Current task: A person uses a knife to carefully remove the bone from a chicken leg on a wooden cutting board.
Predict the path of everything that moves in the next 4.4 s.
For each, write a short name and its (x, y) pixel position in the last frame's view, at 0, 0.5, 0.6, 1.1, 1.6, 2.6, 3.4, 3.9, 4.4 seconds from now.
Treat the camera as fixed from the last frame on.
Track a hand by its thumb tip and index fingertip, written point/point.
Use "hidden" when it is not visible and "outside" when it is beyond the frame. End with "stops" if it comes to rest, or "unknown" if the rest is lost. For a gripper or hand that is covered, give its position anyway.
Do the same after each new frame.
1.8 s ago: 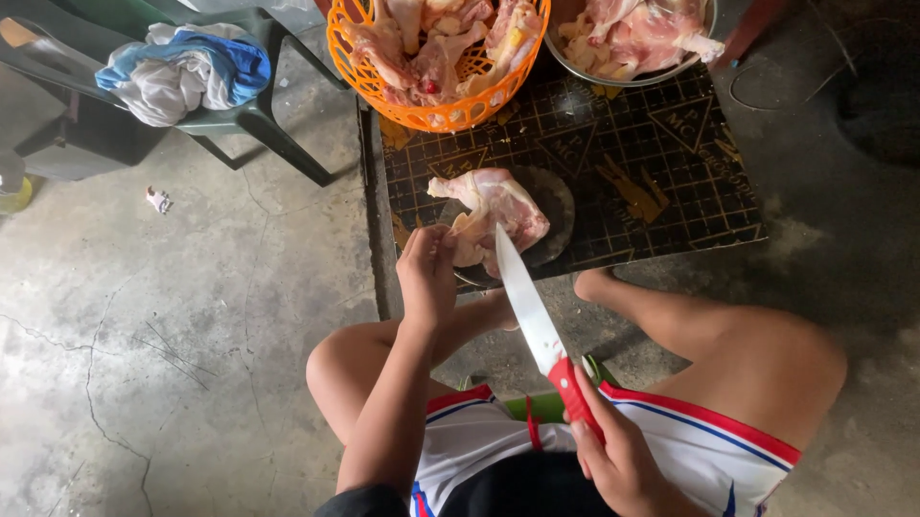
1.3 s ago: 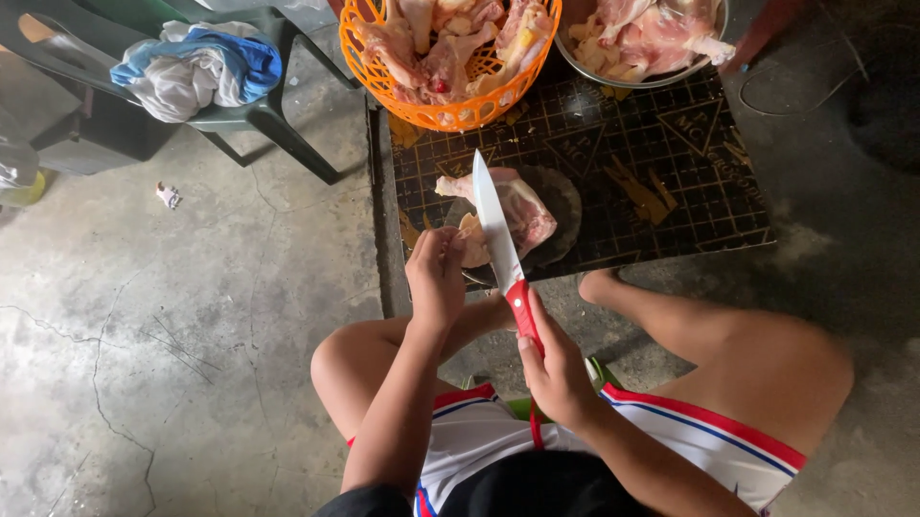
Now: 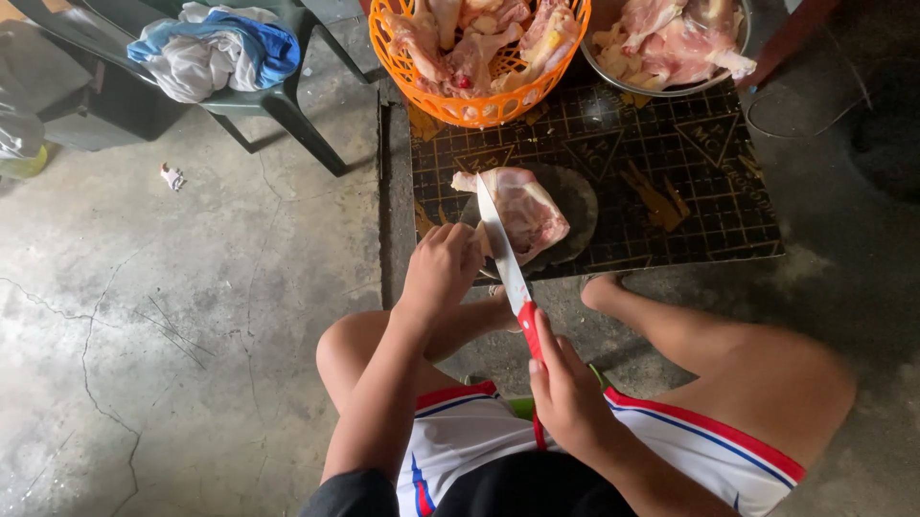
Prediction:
red-handled kitchen knife: (515, 287) (529, 320) (538, 320) (506, 295) (731, 261) (717, 250) (570, 265) (515, 270) (493, 246)
raw chicken leg quarter: (520, 210) (519, 210) (519, 209) (519, 209) (524, 218) (511, 213) (524, 206) (536, 197) (532, 197)
flap of chicken skin: (480, 241) (463, 244) (459, 248) (435, 236) hidden hidden hidden hidden hidden
left hand: (469, 246)/(466, 251) (453, 245)/(450, 244) (447, 241)/(443, 251) (423, 231)/(425, 231) (536, 174)/(537, 178) (500, 250)/(483, 212) (474, 242)/(475, 225) (478, 249)/(468, 257) (478, 249)/(477, 249)
right hand: (536, 362)/(540, 312) (564, 401)/(556, 339) (579, 409)/(572, 346) (534, 366)/(524, 308) (733, 363)/(760, 308) (702, 328)/(729, 288) (604, 353)/(608, 304) (558, 341)/(543, 295) (528, 318)/(508, 268)

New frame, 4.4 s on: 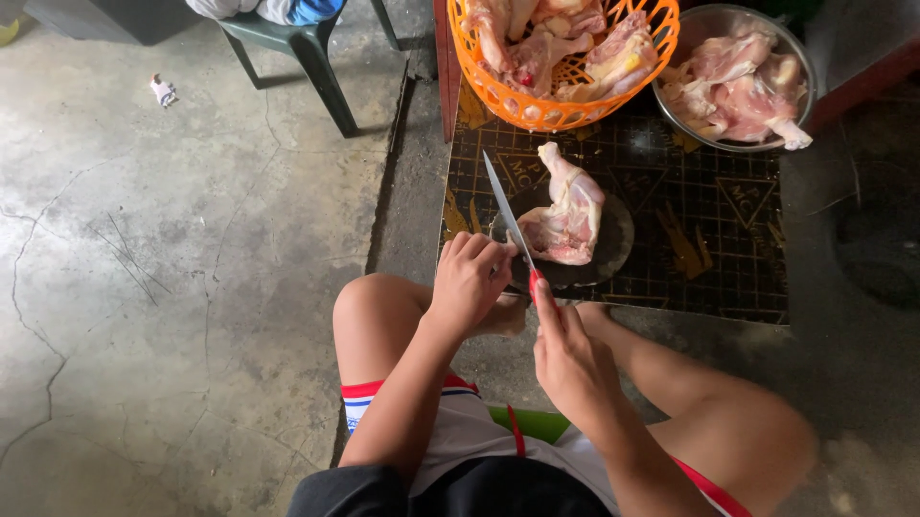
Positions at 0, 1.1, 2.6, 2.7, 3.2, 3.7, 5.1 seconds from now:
red-handled kitchen knife: (526, 256) (835, 296) (755, 282) (743, 279) (578, 258) (565, 253) (614, 353)
left hand: (507, 254)/(507, 254) (752, 82)/(756, 81) (540, 205)/(516, 188) (539, 234)/(546, 204) (552, 271)/(550, 248) stops
right hand: (544, 335)/(538, 281) (775, 359)/(821, 339) (718, 352)/(758, 326) (712, 356)/(750, 325) (594, 337)/(598, 294) (579, 330)/(578, 287) (690, 495)/(660, 406)

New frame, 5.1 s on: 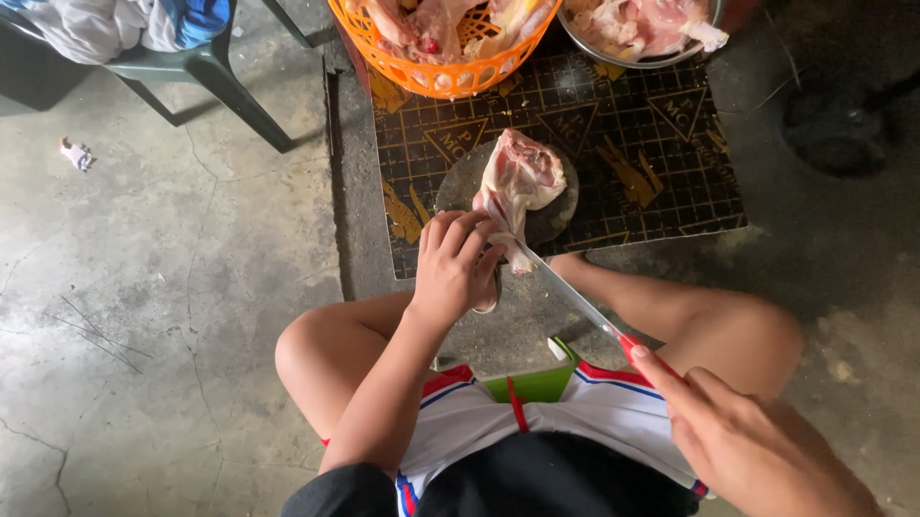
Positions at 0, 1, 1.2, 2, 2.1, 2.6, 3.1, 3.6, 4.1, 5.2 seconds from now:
red-handled kitchen knife: (585, 307) (587, 286) (585, 282) (524, 167) (532, 175) (600, 289) (646, 224) (635, 228) (615, 234) (606, 249)
raw chicken leg quarter: (516, 187) (518, 187) (519, 185) (504, 177) (501, 177) (501, 174) (495, 184) (457, 143) (467, 187) (487, 222)
left hand: (499, 241)/(493, 224) (502, 245)/(483, 213) (501, 245)/(483, 212) (495, 240)/(484, 208) (496, 239)/(480, 208) (488, 241)/(483, 211) (496, 228)/(468, 199) (466, 186)/(468, 156) (473, 254)/(483, 202) (495, 224)/(454, 172)
right hand: (686, 424)/(640, 348) (680, 379)/(637, 315) (671, 369)/(634, 309) (554, 139)/(559, 155) (568, 154)/(580, 164) (672, 372)/(669, 323) (650, 300)/(670, 266) (642, 298)/(658, 266) (629, 300)/(643, 267) (630, 316)/(628, 279)

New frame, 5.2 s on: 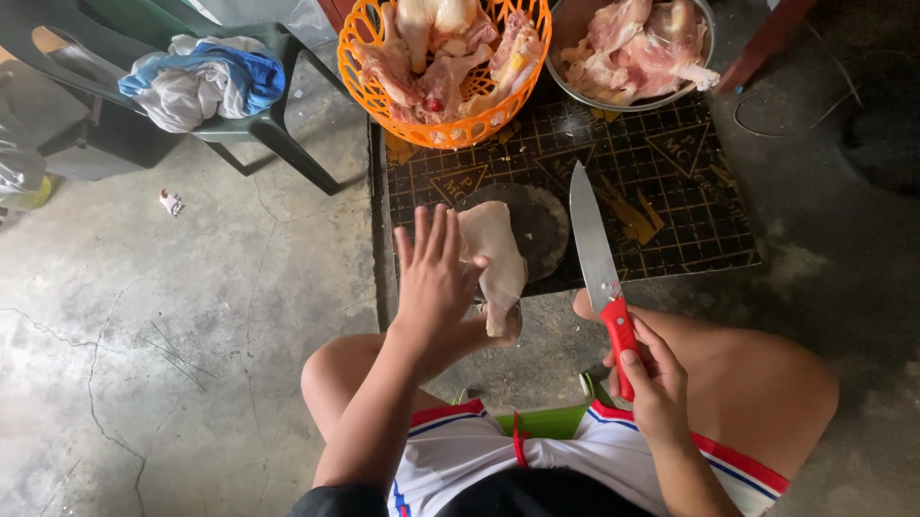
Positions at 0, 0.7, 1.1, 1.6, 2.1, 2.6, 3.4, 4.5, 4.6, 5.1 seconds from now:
red-handled kitchen knife: (604, 283) (567, 288) (547, 275) (540, 271) (531, 248) (518, 222) (541, 283) (526, 279) (530, 305) (528, 295)
left hand: (489, 260)/(451, 212) (516, 256)/(489, 212) (514, 258)/(493, 212) (506, 257)/(486, 213) (505, 256)/(484, 212) (502, 253)/(481, 210) (501, 252)/(479, 212) (498, 250)/(473, 209) stops
right hand: (627, 351)/(628, 314) (582, 356)/(589, 303) (571, 344)/(574, 290) (564, 335)/(563, 280) (566, 312)/(555, 257) (547, 275)/(532, 223) (569, 357)/(571, 299) (537, 348)/(541, 296) (544, 377)/(552, 329) (541, 366)/(549, 318)

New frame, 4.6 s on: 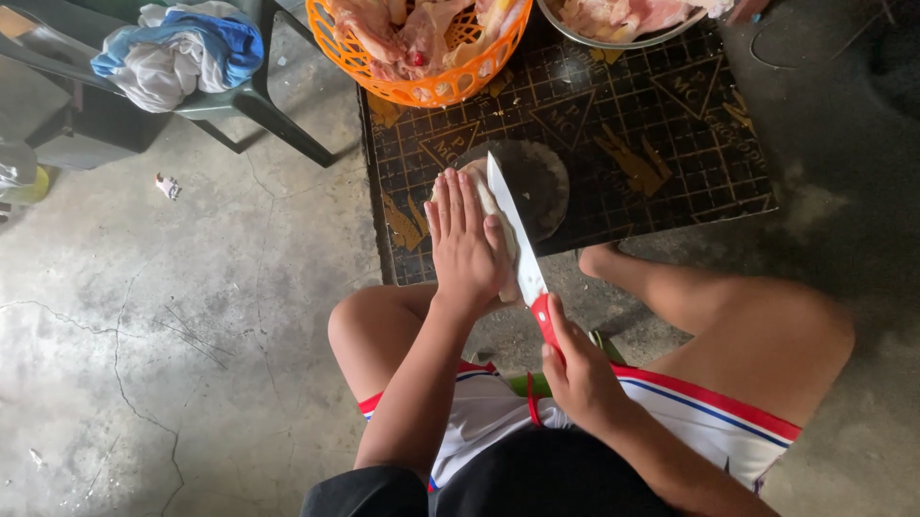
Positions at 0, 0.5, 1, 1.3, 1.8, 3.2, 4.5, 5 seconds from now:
red-handled kitchen knife: (529, 274) (526, 264) (581, 355) (645, 352) (629, 305) (517, 234) (645, 362) (657, 317)
left hand: (490, 218)/(461, 175) (488, 217)/(460, 174) (485, 219)/(468, 171) (525, 250)/(481, 215) (501, 240)/(466, 213) (485, 196)/(471, 199) (518, 239)/(466, 225) (460, 250)/(464, 247)
right hand: (546, 347)/(553, 298) (543, 336)/(549, 287) (633, 437)/(612, 365) (709, 434)/(685, 359) (672, 380)/(662, 316) (530, 310)/(533, 257) (714, 458)/(683, 377) (699, 409)/(696, 340)

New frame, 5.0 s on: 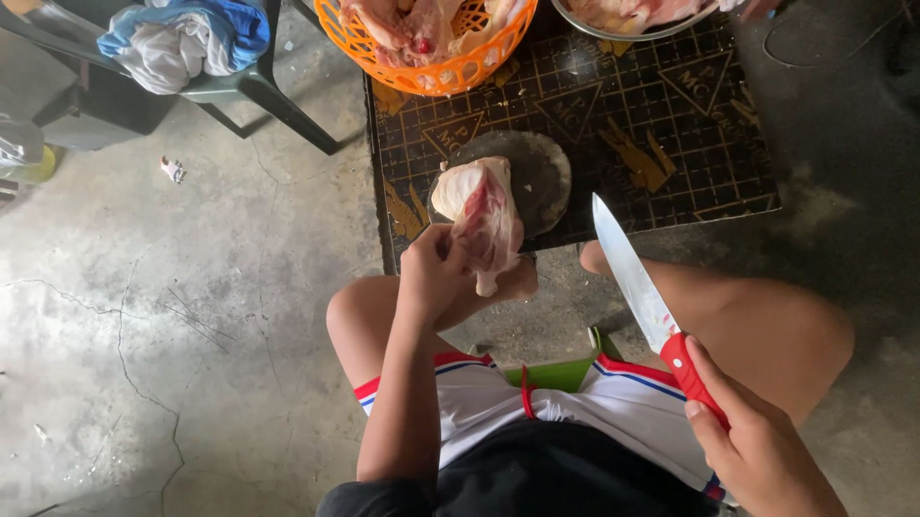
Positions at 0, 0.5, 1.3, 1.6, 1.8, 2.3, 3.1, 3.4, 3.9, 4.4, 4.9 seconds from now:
red-handled kitchen knife: (654, 316) (580, 283) (517, 257) (503, 213) (499, 229) (532, 303) (632, 309) (582, 283) (524, 256) (501, 226) (507, 263)
left hand: (459, 243)/(463, 240) (467, 185)/(457, 187) (473, 179)/(464, 193) (469, 175)/(463, 184) (469, 177)/(461, 185) (461, 182)/(462, 187) (450, 207)/(449, 208) (441, 200)/(445, 202) (459, 190)/(450, 202) (461, 194)/(451, 197) (436, 196)/(439, 210)
right hand: (692, 410)/(692, 340) (604, 368)/(608, 304) (536, 336)/(543, 280) (515, 292)/(517, 238) (515, 308)/(514, 253) (567, 389)/(558, 317) (683, 397)/(671, 325) (619, 360)/(616, 294) (554, 328)/(553, 269) (528, 296)/(518, 241) (535, 337)/(537, 276)

